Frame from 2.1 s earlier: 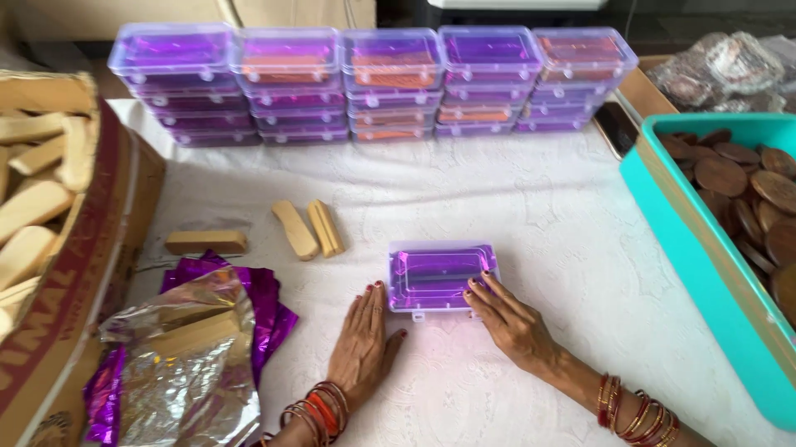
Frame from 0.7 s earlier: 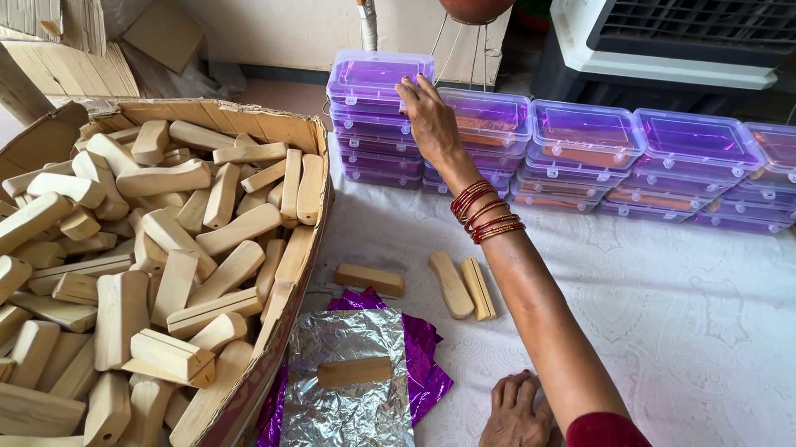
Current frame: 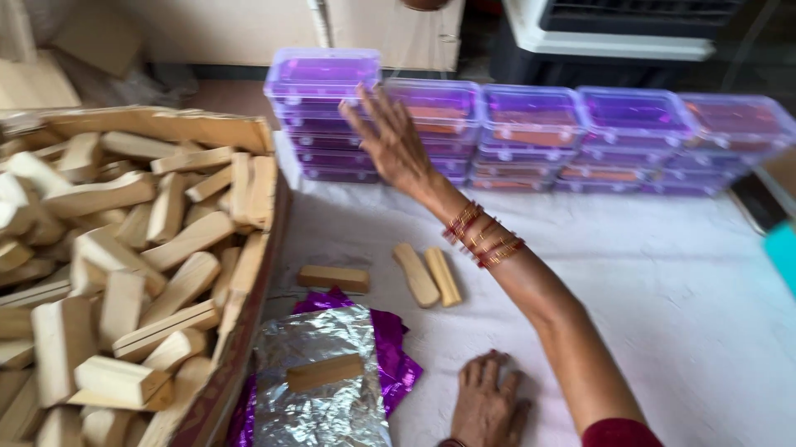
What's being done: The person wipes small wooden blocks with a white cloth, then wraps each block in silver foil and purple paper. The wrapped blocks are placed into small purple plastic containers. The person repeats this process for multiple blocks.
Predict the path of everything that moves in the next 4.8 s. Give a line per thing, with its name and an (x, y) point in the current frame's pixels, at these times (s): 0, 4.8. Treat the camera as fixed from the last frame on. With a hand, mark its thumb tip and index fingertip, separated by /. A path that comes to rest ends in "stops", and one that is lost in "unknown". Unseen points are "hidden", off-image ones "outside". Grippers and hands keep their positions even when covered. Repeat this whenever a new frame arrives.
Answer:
right hand: (371, 136)/(352, 99) outside

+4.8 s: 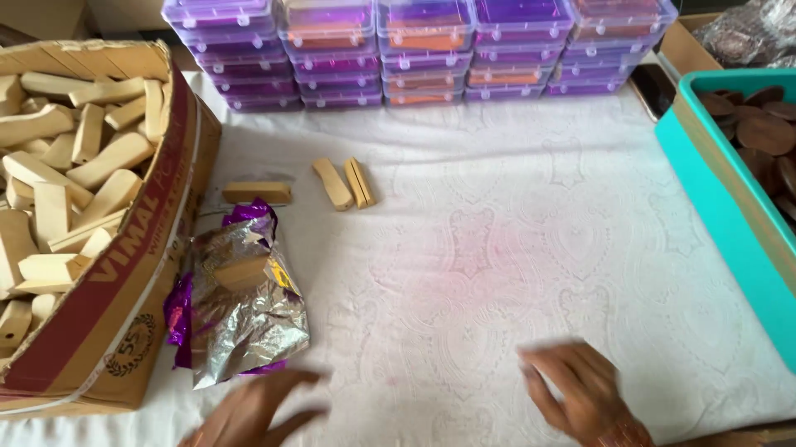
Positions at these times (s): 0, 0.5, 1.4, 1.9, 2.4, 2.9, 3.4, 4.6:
curved wooden block: (332, 183) (332, 183) (332, 183) (332, 183) (332, 183) (332, 183) (332, 183) (425, 217)
grooved wooden block: (359, 181) (375, 204) (397, 237) (418, 243) (439, 248) (432, 247) (427, 252) (455, 278)
smooth wooden block: (257, 192) (257, 192) (257, 192) (257, 192) (257, 192) (277, 172) (411, 180) (520, 242)
white cloth: hidden hidden hidden hidden hidden hidden (373, 154) (481, 197)
right hand: (529, 372)/(524, 359) (315, 186)/(307, 149) (334, 188)/(331, 179) (365, 215)/(347, 206) (442, 248)/(430, 225) (435, 259)/(427, 231) (430, 262)/(426, 239) (468, 219)/(475, 183)

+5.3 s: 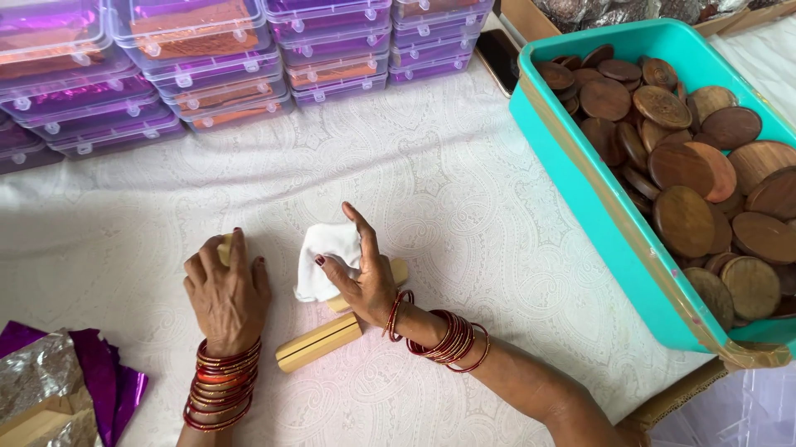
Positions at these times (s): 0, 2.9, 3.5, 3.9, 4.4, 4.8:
curved wooden block: (228, 251) (240, 289) (240, 289) (240, 289) (261, 257) (227, 284)
smooth wooden block: (392, 273) (392, 273) (392, 273) (389, 285) (239, 274) (206, 284)
white cloth: (326, 258) (321, 303) (384, 210) (386, 208) (387, 214) (399, 213)
pale wooden block: hidden hidden (390, 369) (392, 387) stops
right hand: (327, 260)/(346, 213) (350, 302)/(308, 295) (398, 211)/(393, 184) (404, 202)/(396, 182) (402, 207)/(395, 189) (412, 207)/(404, 188)

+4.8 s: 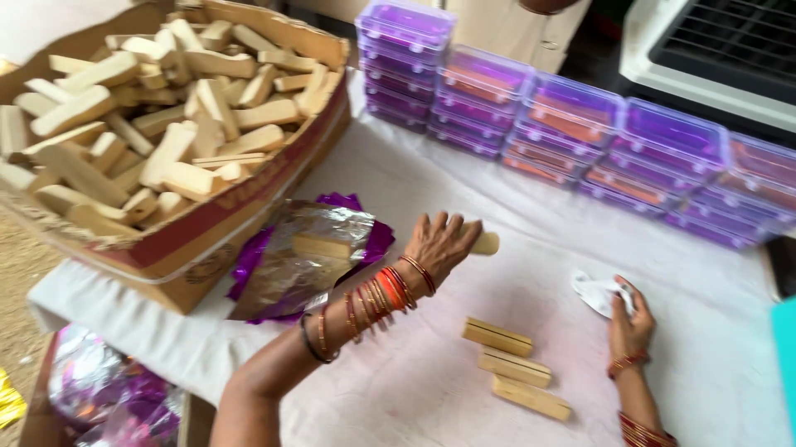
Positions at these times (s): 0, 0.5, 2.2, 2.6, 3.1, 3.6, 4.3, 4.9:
curved wooden block: (479, 242) (288, 81) (274, 137) (274, 137) (274, 137) hidden hidden hidden
smooth wooden block: (454, 236) (288, 63) (290, 119) (290, 119) (290, 119) hidden hidden hidden
white cloth: (598, 293) (608, 295) hidden hidden (614, 307) (607, 310) (593, 291) (593, 294)
flat pale wooden block: hidden hidden hidden hidden outside (372, 176) (542, 344) (556, 348)
left hand: (453, 248)/(476, 221) (265, 89)/(285, 64) (185, 106)/(181, 106) (175, 124)/(169, 119) outside (392, 219)/(404, 198) (572, 410)/(556, 367) outside/(586, 390)

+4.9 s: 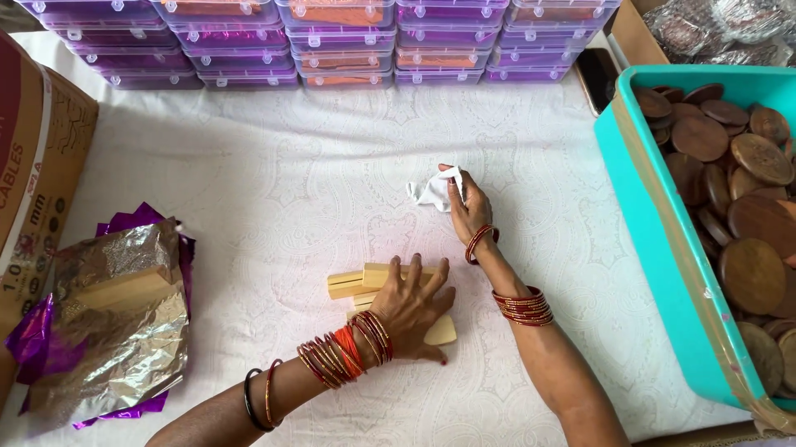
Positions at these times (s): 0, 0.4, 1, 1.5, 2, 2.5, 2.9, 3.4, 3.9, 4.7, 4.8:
grooved wooden block: (348, 284) (288, 316) (199, 318) stops
white cloth: (434, 190) (435, 192) (442, 187) (417, 251) (408, 235) (416, 225) (404, 238) (442, 198) (510, 192) (488, 211) (487, 211)
pale wooden block: (435, 332) (374, 299) (322, 317) (247, 343) stops
flat pale wooden block: (392, 276) (322, 298) (249, 319) (249, 319) (249, 319) (249, 319) (249, 319) (249, 319) (230, 328) (346, 278) (364, 283)
left hand: (448, 366)/(453, 287) (379, 305)/(371, 275) (351, 281)/(313, 233) (386, 198)/(413, 212) (392, 213)/(395, 208) (391, 210)/(385, 213) (376, 208)/(364, 202) (384, 222)/(378, 208) (289, 292)/(275, 261) (359, 252)/(360, 229) (373, 256)/(380, 238)
right hand: (451, 178)/(441, 167) (450, 181)/(442, 170) (467, 177)/(460, 155) (426, 210)/(404, 210) (429, 217)/(418, 181) (449, 190)/(423, 190) (419, 219)/(410, 213) (480, 187)/(452, 188) (557, 188)/(524, 170) (516, 203)/(499, 189) (514, 208)/(498, 193)

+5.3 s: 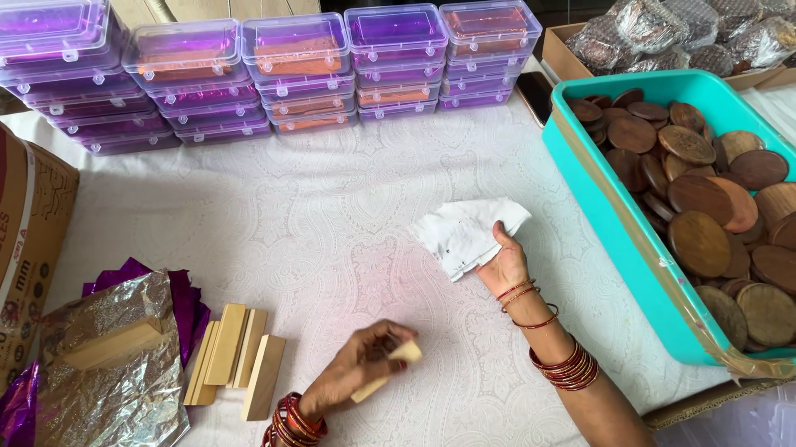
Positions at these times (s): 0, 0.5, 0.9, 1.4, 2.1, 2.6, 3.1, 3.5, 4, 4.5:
white cloth: (469, 232) (474, 226) (387, 268) (377, 283) (389, 224) (340, 252) (356, 273) (389, 247) (398, 247) (404, 245)
flat pale wooden block: (387, 370) (398, 388) (395, 310) (392, 240) (374, 280) hidden hidden hidden hidden hidden
left hand: (402, 360)/(411, 335) (414, 379)/(432, 357) (377, 264)/(401, 252) (387, 251)/(411, 243) (333, 246)/(378, 233) (312, 253)/(363, 233) (320, 253)/(372, 239) (365, 255)/(394, 243) (381, 262)/(391, 232) (384, 261)/(404, 235)
right hand: (497, 220)/(472, 214) (506, 216)/(483, 208) (405, 306)/(390, 264) (389, 317)/(374, 285) (379, 275)/(369, 234) (348, 302)/(338, 263) (358, 322)/(358, 270) (381, 295)/(397, 239) (391, 288)/(404, 238) (395, 281)/(406, 234)

